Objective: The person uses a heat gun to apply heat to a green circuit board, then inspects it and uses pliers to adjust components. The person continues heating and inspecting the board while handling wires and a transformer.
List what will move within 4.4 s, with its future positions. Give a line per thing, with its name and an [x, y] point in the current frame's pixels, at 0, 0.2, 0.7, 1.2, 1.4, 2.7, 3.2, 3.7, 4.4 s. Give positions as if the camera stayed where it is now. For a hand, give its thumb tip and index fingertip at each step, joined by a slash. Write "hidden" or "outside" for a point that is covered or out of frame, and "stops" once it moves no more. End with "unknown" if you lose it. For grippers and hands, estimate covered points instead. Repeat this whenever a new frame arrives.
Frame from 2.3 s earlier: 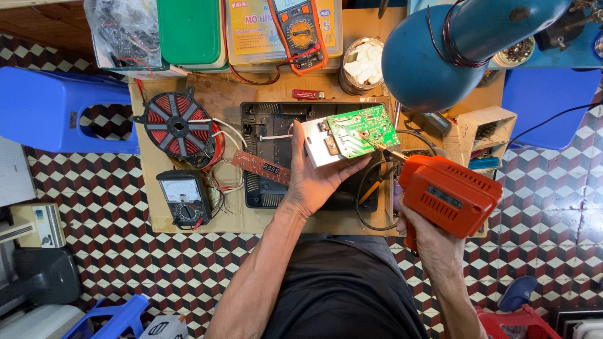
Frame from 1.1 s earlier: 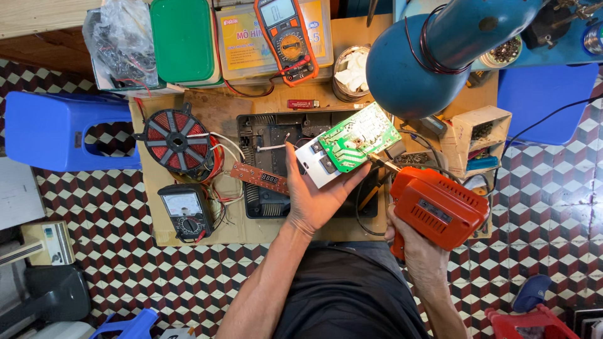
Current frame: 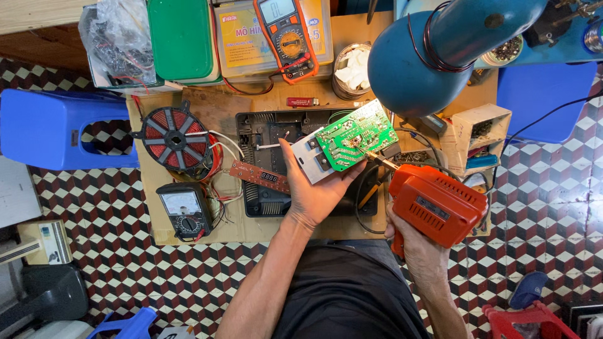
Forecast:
green circuit board with heatsink: [346, 141] [346, 141] [344, 140] [342, 139] [322, 139] [322, 154] [327, 166] stops
red soldering gun: [437, 204] [436, 204] [431, 208] [481, 229] [489, 236] [498, 227] outside outside outside
left hand: [278, 140]/[335, 127] [277, 139]/[335, 126] [277, 139]/[328, 123] [279, 139]/[335, 128] [264, 137]/[314, 125] [273, 157]/[305, 143] [292, 187]/[309, 150] [301, 189]/[308, 152] [310, 196]/[313, 169]
right hand: [395, 214]/[393, 212] [394, 216]/[393, 211] [393, 216]/[401, 200] [426, 236]/[434, 219] [467, 237]/[495, 235] [490, 248]/[523, 251] outside outside outside

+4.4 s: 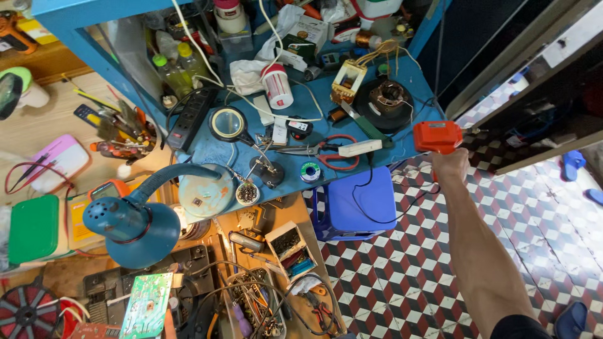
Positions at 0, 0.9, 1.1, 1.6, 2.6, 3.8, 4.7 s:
green circuit board with heatsink: [146, 311] [151, 274] [148, 270] [162, 271] [158, 266] [153, 265] [153, 263]
left hand: outside/[134, 320] [109, 301]/[144, 268] [115, 289]/[148, 268] [153, 274]/[168, 266] [155, 273]/[163, 267] [158, 271]/[160, 267] [160, 270]/[160, 267]
right hand: [430, 156]/[446, 156] [174, 265]/[173, 258] [169, 259]/[170, 252] [172, 259]/[173, 254] [163, 263]/[170, 248] [159, 263]/[160, 260] [160, 262]/[159, 257]

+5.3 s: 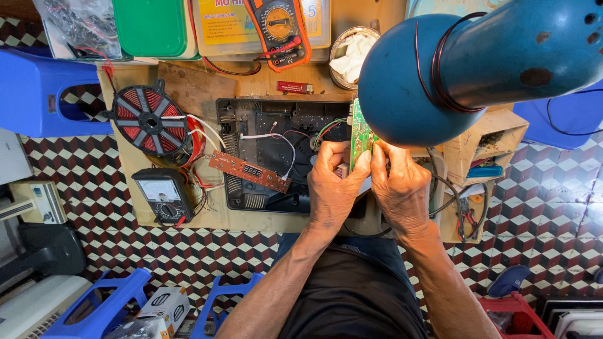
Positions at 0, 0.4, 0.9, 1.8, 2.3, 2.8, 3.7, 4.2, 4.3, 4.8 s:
green circuit board with heatsink: [360, 145] [360, 145] [353, 143] [350, 145] [357, 147] [370, 150] [371, 146] [372, 147] stops
left hand: [367, 155]/[355, 147] [366, 156]/[353, 147] [350, 150]/[350, 145] [347, 146]/[357, 138] [354, 149]/[359, 140] [367, 155]/[365, 147] [353, 126]/[370, 142] [354, 122]/[373, 140] [355, 125]/[373, 142] [359, 127]/[376, 144]
right hand: [377, 149]/[381, 142] [376, 150]/[381, 142] [380, 148]/[384, 136] [372, 149]/[378, 134] [385, 149]/[387, 138] [393, 141]/[389, 137] [392, 134]/[390, 131] stops

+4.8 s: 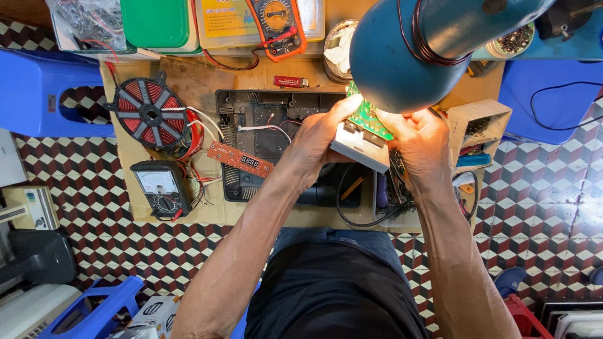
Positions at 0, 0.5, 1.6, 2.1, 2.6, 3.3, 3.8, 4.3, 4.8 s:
green circuit board with heatsink: [367, 125] [355, 134] [364, 146] [373, 152] [376, 157] [374, 153] [372, 152] [370, 150] [362, 143]
left hand: [351, 101]/[367, 122] [348, 144]/[356, 131] [372, 170]/[351, 134] [348, 153]/[349, 141] [352, 156]/[355, 147] [353, 160]/[353, 149] [351, 155]/[350, 146] [349, 155]/[348, 146] [342, 151]/[338, 138]
right hand: [384, 111]/[382, 111] [374, 135]/[372, 129] [384, 140]/[366, 127] [397, 141]/[370, 132] [410, 142]/[372, 132] [400, 143]/[364, 129] [398, 141]/[362, 126] [394, 138]/[358, 129] [375, 146]/[357, 142]

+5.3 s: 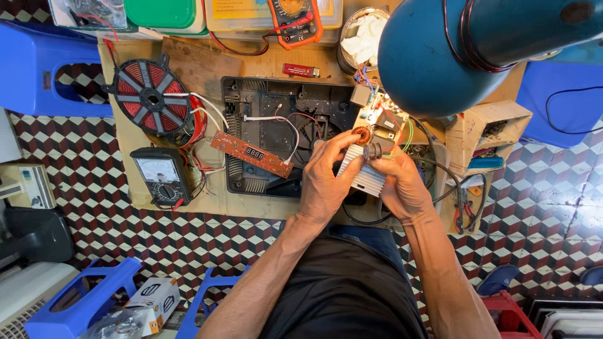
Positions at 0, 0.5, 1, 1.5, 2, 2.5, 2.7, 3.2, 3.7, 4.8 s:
left hand: [362, 160]/[358, 135] [368, 162]/[361, 137] [368, 160]/[362, 136] [367, 156]/[360, 134] [367, 156]/[362, 134] [365, 154]/[361, 133] [365, 153]/[358, 130] [363, 152]/[351, 121] [363, 152]/[355, 123] [360, 156]/[362, 133]
right hand: [373, 162]/[368, 134] [375, 142]/[374, 128] [374, 141]/[374, 129] [373, 140]/[373, 127] [374, 139]/[374, 126] [374, 138]/[374, 124] [375, 136]/[374, 121] [379, 140]/[375, 123] [379, 142]/[378, 122] [372, 145]/[376, 122]

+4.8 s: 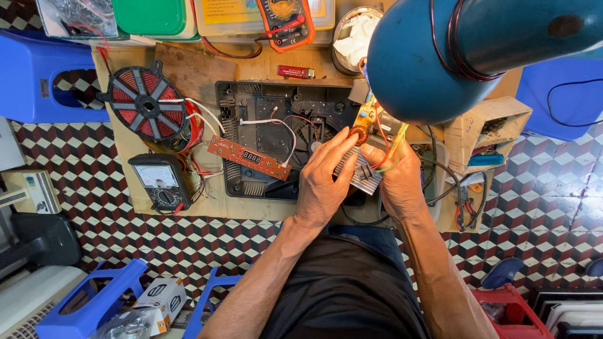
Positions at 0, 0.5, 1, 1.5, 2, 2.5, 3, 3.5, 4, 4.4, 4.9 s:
green circuit board with heatsink: [373, 139] [374, 136] [380, 140] [383, 141] [389, 141] [397, 143] [399, 146] [398, 144] [391, 135] stops
left hand: [354, 158]/[354, 134] [374, 181]/[341, 119] [377, 177]/[353, 122] [363, 155]/[356, 126] [375, 133]/[374, 114] [383, 135]/[389, 114] [379, 148]/[394, 124] [380, 149]/[391, 128] [378, 134]/[378, 108] [381, 134]/[374, 108] [378, 124]/[379, 107]
right hand: [365, 146]/[368, 123] [370, 148]/[371, 122] [379, 153]/[375, 130] [380, 155]/[378, 131] [383, 148]/[380, 127] [394, 153]/[390, 127] [401, 159]/[390, 141] [403, 158]/[389, 138] [387, 154]/[388, 123] [385, 153]/[386, 128] [379, 148]/[382, 129]

